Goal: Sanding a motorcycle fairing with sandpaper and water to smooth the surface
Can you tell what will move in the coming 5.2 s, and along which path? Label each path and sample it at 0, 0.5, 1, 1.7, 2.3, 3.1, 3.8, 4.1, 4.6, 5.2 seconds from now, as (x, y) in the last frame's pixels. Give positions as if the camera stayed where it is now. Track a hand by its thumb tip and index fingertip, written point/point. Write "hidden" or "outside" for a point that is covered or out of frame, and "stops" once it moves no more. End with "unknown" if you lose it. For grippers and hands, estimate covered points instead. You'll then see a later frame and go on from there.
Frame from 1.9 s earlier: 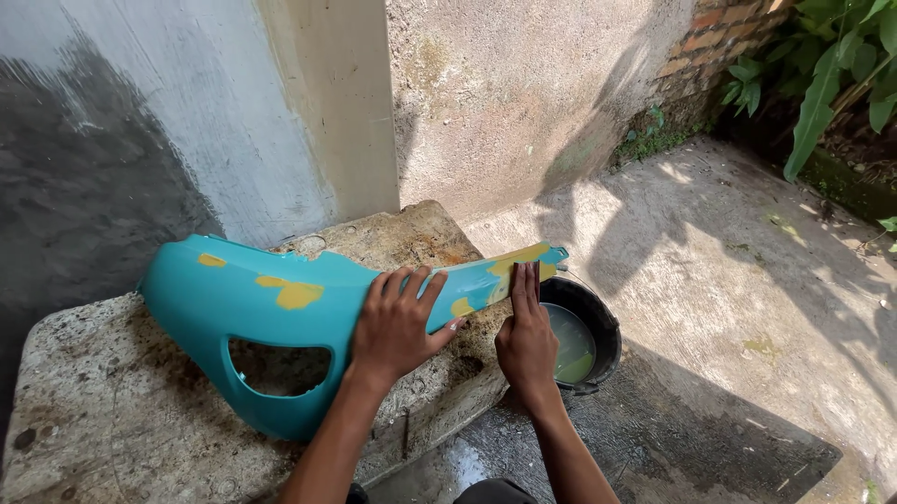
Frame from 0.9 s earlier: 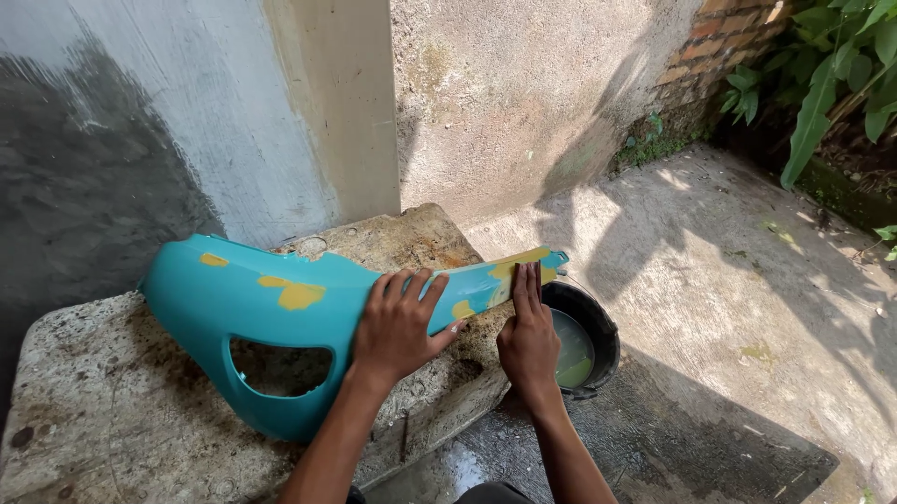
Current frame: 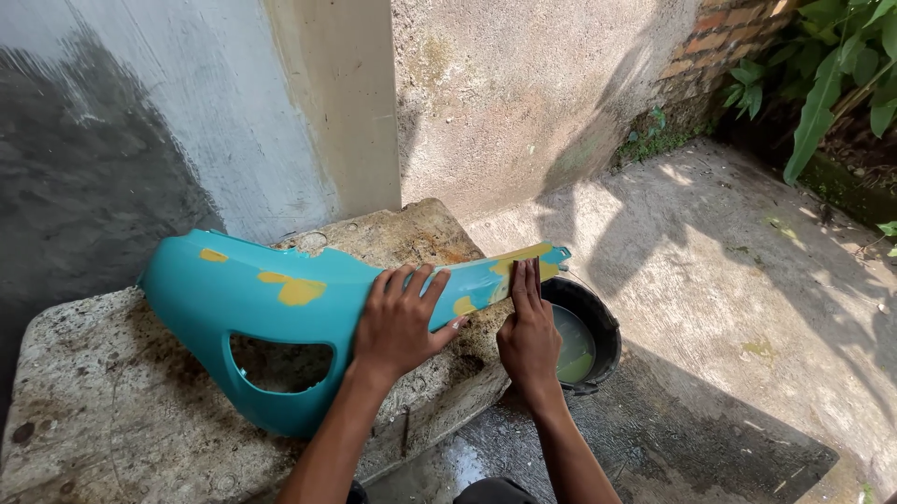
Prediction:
folded dark red sandpaper: (531, 272) (533, 269) (531, 269) (523, 292) (527, 285) (525, 295) (526, 286) (521, 300) (522, 301) (526, 285)
right hand: (519, 319)/(519, 261) (523, 317)/(522, 259) (520, 319)/(518, 262) (511, 344)/(508, 286) (516, 334)/(512, 277) (513, 347)/(508, 289) (522, 335)/(511, 280) (516, 355)/(508, 295) (517, 356)/(507, 295) (515, 335)/(510, 280)

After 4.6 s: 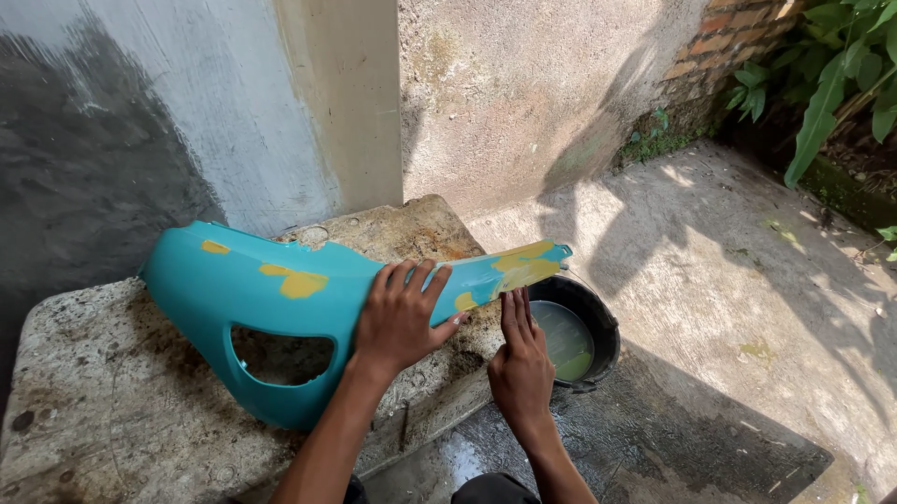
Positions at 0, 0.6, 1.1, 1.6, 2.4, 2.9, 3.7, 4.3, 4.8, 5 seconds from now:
right hand: (517, 353)/(508, 292) (516, 332)/(512, 278) (519, 331)/(514, 276) (524, 334)/(513, 277) (522, 343)/(510, 288) (517, 337)/(509, 285) (521, 350)/(509, 294) (517, 336)/(509, 285) stops

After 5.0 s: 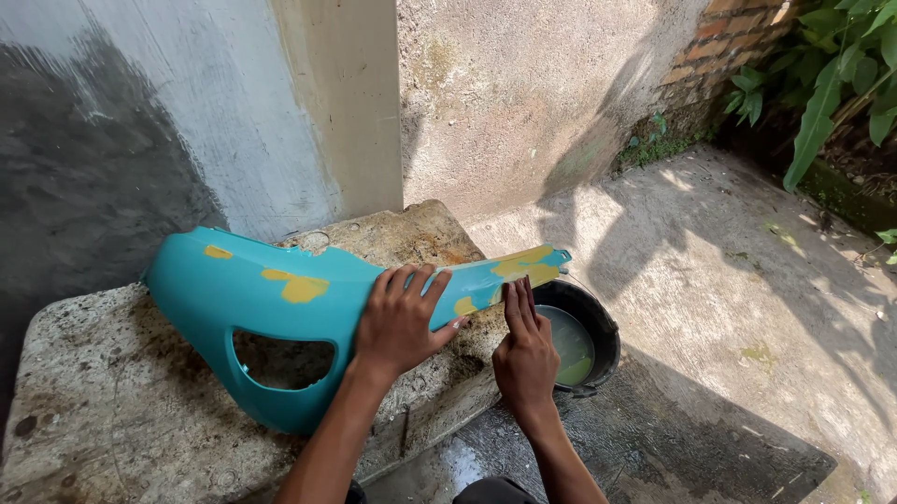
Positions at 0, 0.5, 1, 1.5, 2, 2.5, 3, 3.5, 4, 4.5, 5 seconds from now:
folded dark red sandpaper: (526, 288) (526, 291) (524, 290) (522, 293) (523, 298) (526, 297) (526, 299) (526, 301) (525, 299) (532, 306) (529, 293)
right hand: (515, 335)/(508, 283) (513, 340)/(506, 288) (513, 341)/(507, 288) (516, 348)/(505, 289) (517, 350)/(508, 293) (518, 350)/(509, 293) (514, 350)/(507, 296) (514, 351)/(505, 300) (520, 352)/(508, 296) (528, 365)/(515, 302) (521, 350)/(511, 291)

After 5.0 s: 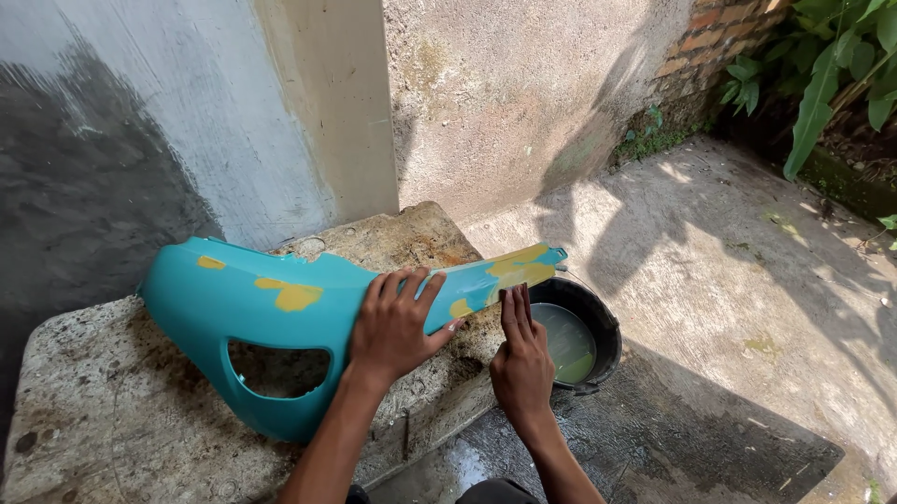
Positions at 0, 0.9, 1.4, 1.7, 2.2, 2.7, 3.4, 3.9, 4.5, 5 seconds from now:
folded dark red sandpaper: (521, 295) (526, 279) (515, 324) (502, 307) (540, 307) stops
left hand: (453, 320)/(435, 271) (455, 319)/(438, 275) (451, 321)/(442, 257) (459, 311)/(454, 251) (419, 326)/(406, 262) (401, 343)/(386, 275) (464, 327)/(456, 264) (496, 309)/(489, 256) (487, 317)/(484, 265) (483, 317)/(482, 264)
right hand: (519, 350)/(507, 291) (517, 325)/(510, 271) (516, 349)/(518, 326) (505, 323)/(502, 305) (550, 269)/(533, 273) (532, 306)/(529, 309) (578, 181)/(557, 206) (522, 288)/(514, 250) (531, 299)/(525, 268) (525, 312)/(524, 277)

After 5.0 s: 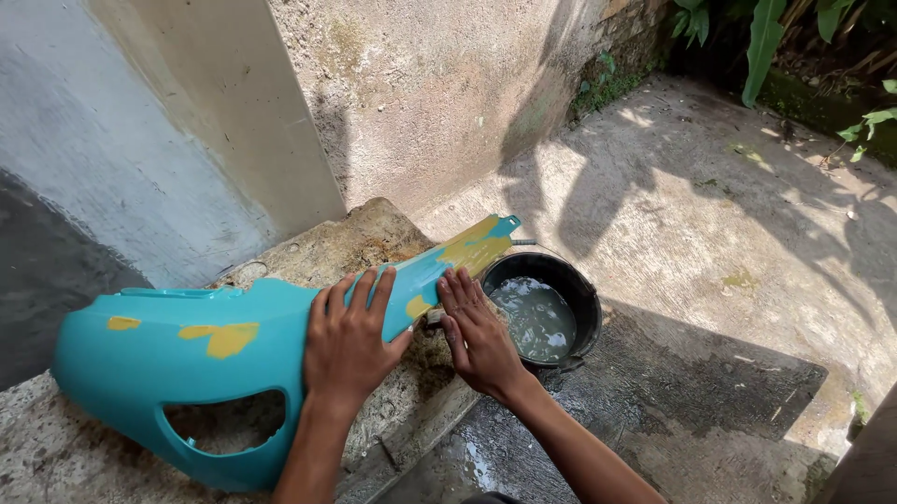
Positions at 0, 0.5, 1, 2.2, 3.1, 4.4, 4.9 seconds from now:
right hand: (442, 317)/(434, 280) (458, 292)/(450, 259) (460, 312)/(454, 277) (531, 289)/(523, 281) (532, 230)/(526, 225) (440, 278)/(423, 242) (442, 326)/(440, 290)

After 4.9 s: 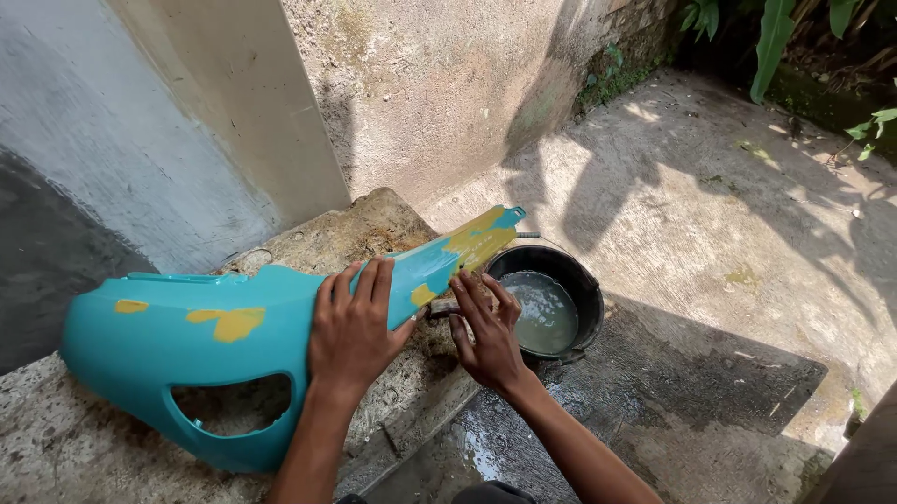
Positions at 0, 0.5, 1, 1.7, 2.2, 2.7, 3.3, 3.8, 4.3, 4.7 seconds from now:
folded dark red sandpaper: (443, 309) (443, 309) (443, 309) (443, 309) (443, 309) (443, 309) (438, 310) (535, 288) hidden hidden
right hand: (450, 315)/(449, 278) (485, 284)/(478, 252) (473, 295)/(465, 263) (503, 278)/(501, 246) (616, 292)/(625, 285) (710, 385)/(743, 380) (460, 309)/(454, 293) (535, 301)/(543, 291) (539, 330)/(546, 325) (538, 322)/(545, 323)

